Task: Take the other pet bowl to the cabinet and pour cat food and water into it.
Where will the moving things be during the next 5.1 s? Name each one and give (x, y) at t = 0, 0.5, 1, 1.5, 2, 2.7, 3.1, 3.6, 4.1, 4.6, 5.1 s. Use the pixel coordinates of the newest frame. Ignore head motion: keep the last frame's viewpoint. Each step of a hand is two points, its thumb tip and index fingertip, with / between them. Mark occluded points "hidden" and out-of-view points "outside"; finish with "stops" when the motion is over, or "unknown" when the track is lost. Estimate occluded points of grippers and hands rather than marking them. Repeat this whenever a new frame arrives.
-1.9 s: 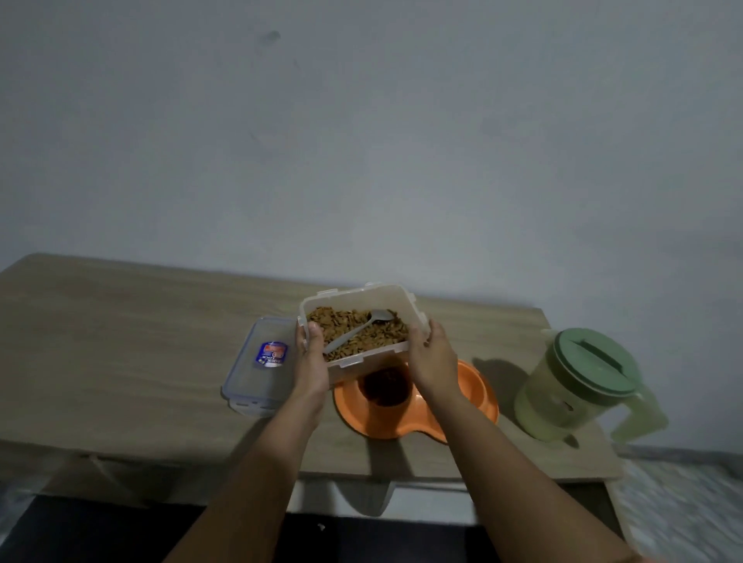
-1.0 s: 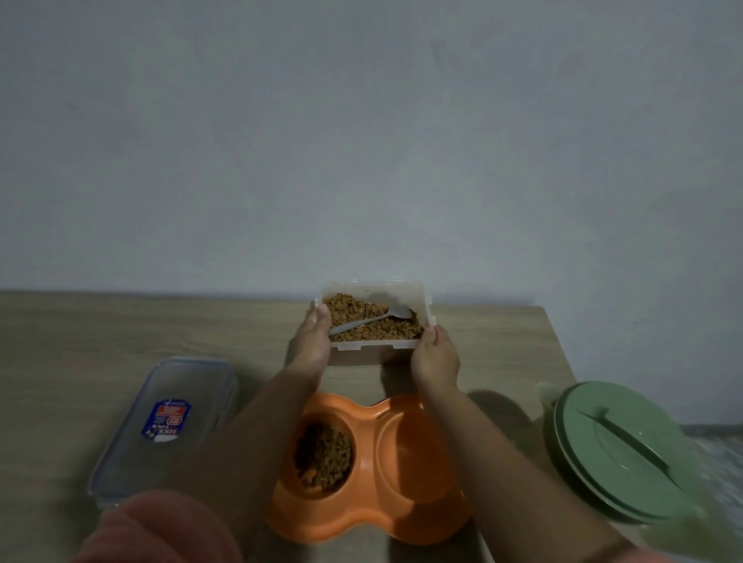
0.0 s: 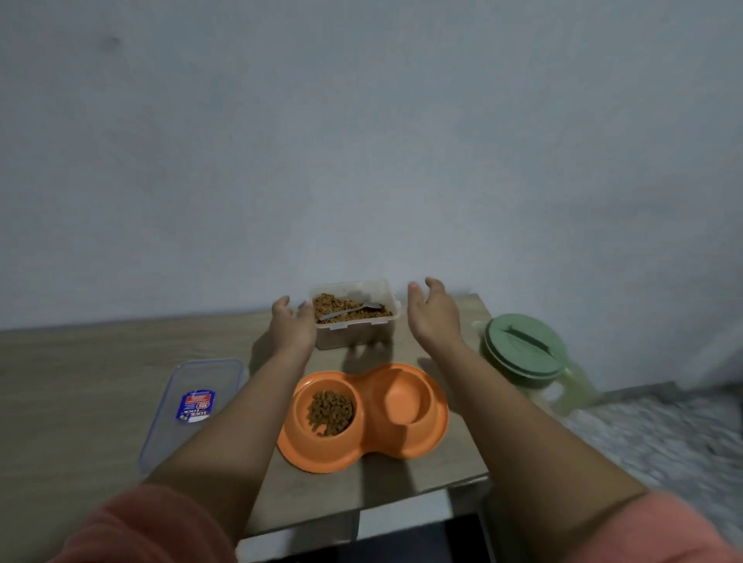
green water pitcher: (528, 362) (528, 362) (520, 379) (507, 387) (497, 391) (494, 384) (494, 381) (503, 389) (514, 378) stops
left hand: (306, 300)/(285, 298) (352, 370)/(338, 358) (406, 479)/(389, 463) (406, 515)/(386, 458) (416, 513)/(387, 459) (416, 512)/(388, 459) (416, 514)/(387, 459) (417, 511)/(388, 458) (421, 501)/(388, 458) (332, 485)/(306, 469) (282, 440)/(284, 442)
right hand: (415, 281)/(427, 278) (521, 318)/(523, 298) (558, 387)/(563, 370) (544, 371)/(538, 353) (512, 361)/(496, 349) (503, 361)/(488, 347) (508, 358)/(491, 343) (537, 365)/(528, 351) (560, 387)/(567, 364) (466, 438)/(466, 447) (446, 438)/(440, 443)

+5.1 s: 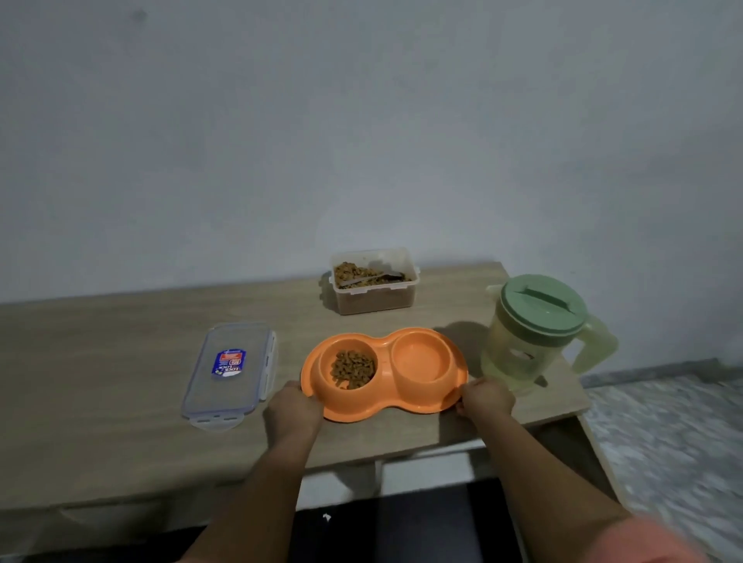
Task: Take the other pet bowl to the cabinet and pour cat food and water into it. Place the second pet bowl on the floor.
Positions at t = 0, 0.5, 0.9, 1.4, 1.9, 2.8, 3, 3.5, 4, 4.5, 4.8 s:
orange double pet bowl: (384, 373) (387, 397) (435, 450) outside outside outside outside outside outside (660, 355) (604, 385)
left hand: (308, 393)/(310, 396) (304, 406)/(307, 398) (338, 455)/(339, 439) outside/(438, 548) (616, 549)/(602, 519) outside outside outside (709, 328)/(698, 321) (621, 367)/(614, 363) (571, 396)/(567, 391)
right hand: (464, 396)/(457, 401) (465, 430)/(465, 437) (534, 502)/(528, 506) outside outside outside outside outside outside (712, 367)/(711, 367) (644, 397)/(644, 396)

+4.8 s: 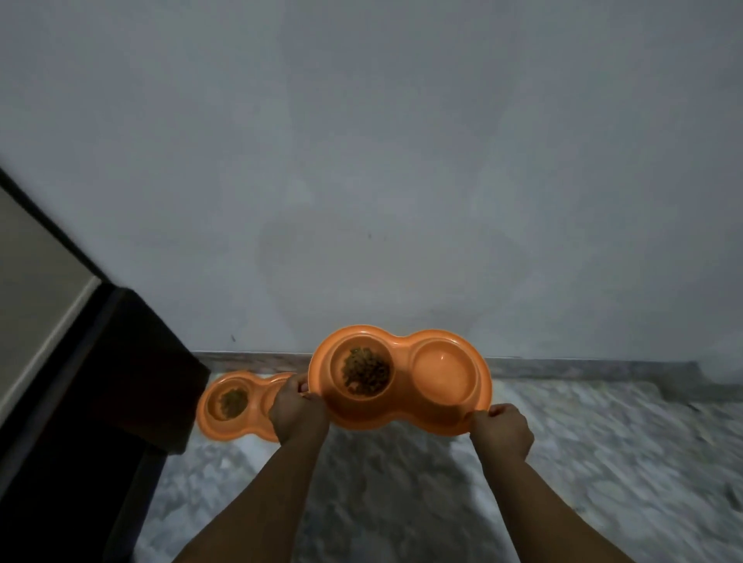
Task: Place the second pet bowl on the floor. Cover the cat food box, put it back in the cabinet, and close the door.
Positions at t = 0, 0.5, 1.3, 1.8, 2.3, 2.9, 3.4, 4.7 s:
orange double pet bowl: (399, 378) (386, 409) (378, 408) (380, 408) (380, 408) (380, 408) hidden hidden
left hand: (308, 391)/(313, 378) (323, 419)/(326, 411) (325, 415)/(324, 410) (320, 391)/(322, 397) outside unknown
right hand: (477, 419)/(479, 417) (439, 433)/(443, 430) (428, 431)/(428, 425) (454, 401)/(464, 403) (629, 92)/(631, 131) unknown

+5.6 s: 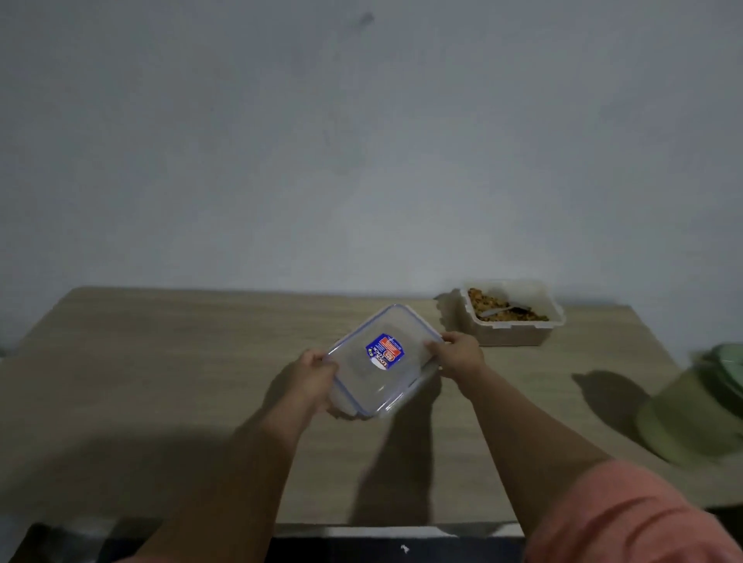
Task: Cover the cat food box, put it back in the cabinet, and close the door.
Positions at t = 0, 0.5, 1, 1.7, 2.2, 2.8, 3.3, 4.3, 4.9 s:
clear plastic cat food box: (511, 313) (511, 313) (511, 313) (511, 313) (507, 317) (501, 317) (504, 318) (627, 428) outside
clear lid with blue label: (383, 358) (510, 304) (517, 298) (513, 299) (511, 300) (506, 301) (508, 302) (649, 402) outside
left hand: (338, 366)/(336, 360) (466, 304)/(446, 276) (475, 292)/(453, 287) (476, 290)/(467, 306) (469, 292)/(461, 300) (487, 277)/(473, 278) (479, 290)/(465, 303) (577, 393)/(550, 381) outside
right hand: (421, 342)/(432, 342) (551, 316)/(566, 326) (559, 300)/(569, 312) (556, 308)/(555, 307) (553, 310)/(560, 293) (522, 329)/(556, 289) (523, 333)/(553, 295) (685, 483)/(730, 421) outside

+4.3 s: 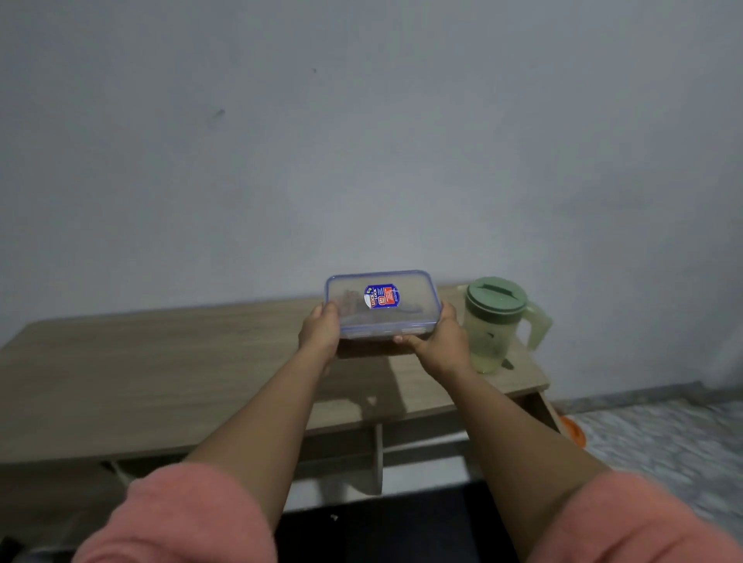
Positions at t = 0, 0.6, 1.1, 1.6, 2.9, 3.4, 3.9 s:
clear plastic cat food box: (382, 323) (431, 405) (447, 465) (447, 457) (429, 423) stops
clear lid with blue label: (382, 301) (444, 396) (458, 471) (455, 462) (431, 411) stops
left hand: (334, 299)/(343, 306) (387, 399)/(395, 399) (410, 468)/(417, 463) (421, 460)/(427, 465) (398, 410)/(403, 413) (399, 432)/(390, 430) (406, 449)/(392, 429)
right hand: (395, 338)/(430, 306) (467, 444)/(490, 395) (476, 515)/(497, 475) (467, 489)/(490, 455) (445, 431)/(458, 408) (453, 446)/(482, 417) (498, 474)/(516, 439)

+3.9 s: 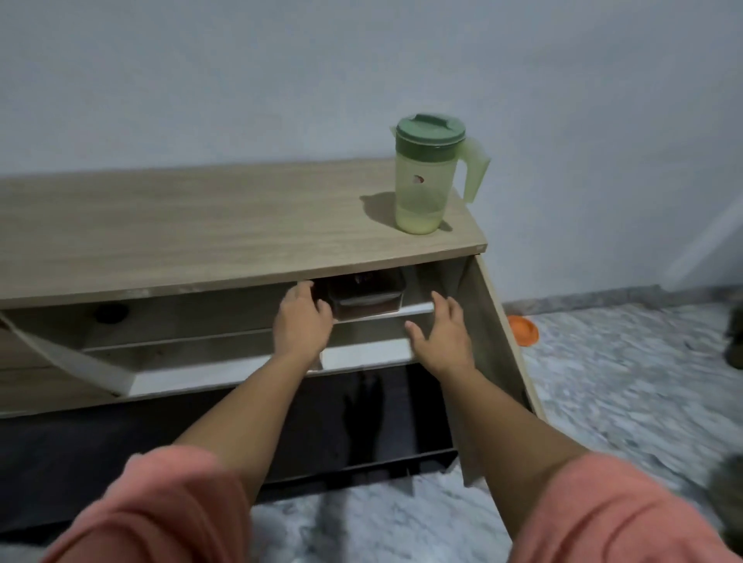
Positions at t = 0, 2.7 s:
wooden cabinet door: (497, 348) (395, 290)
left hand: (316, 297)/(306, 281) (265, 304)/(284, 263)
right hand: (412, 320)/(438, 290) (371, 266)/(350, 287)

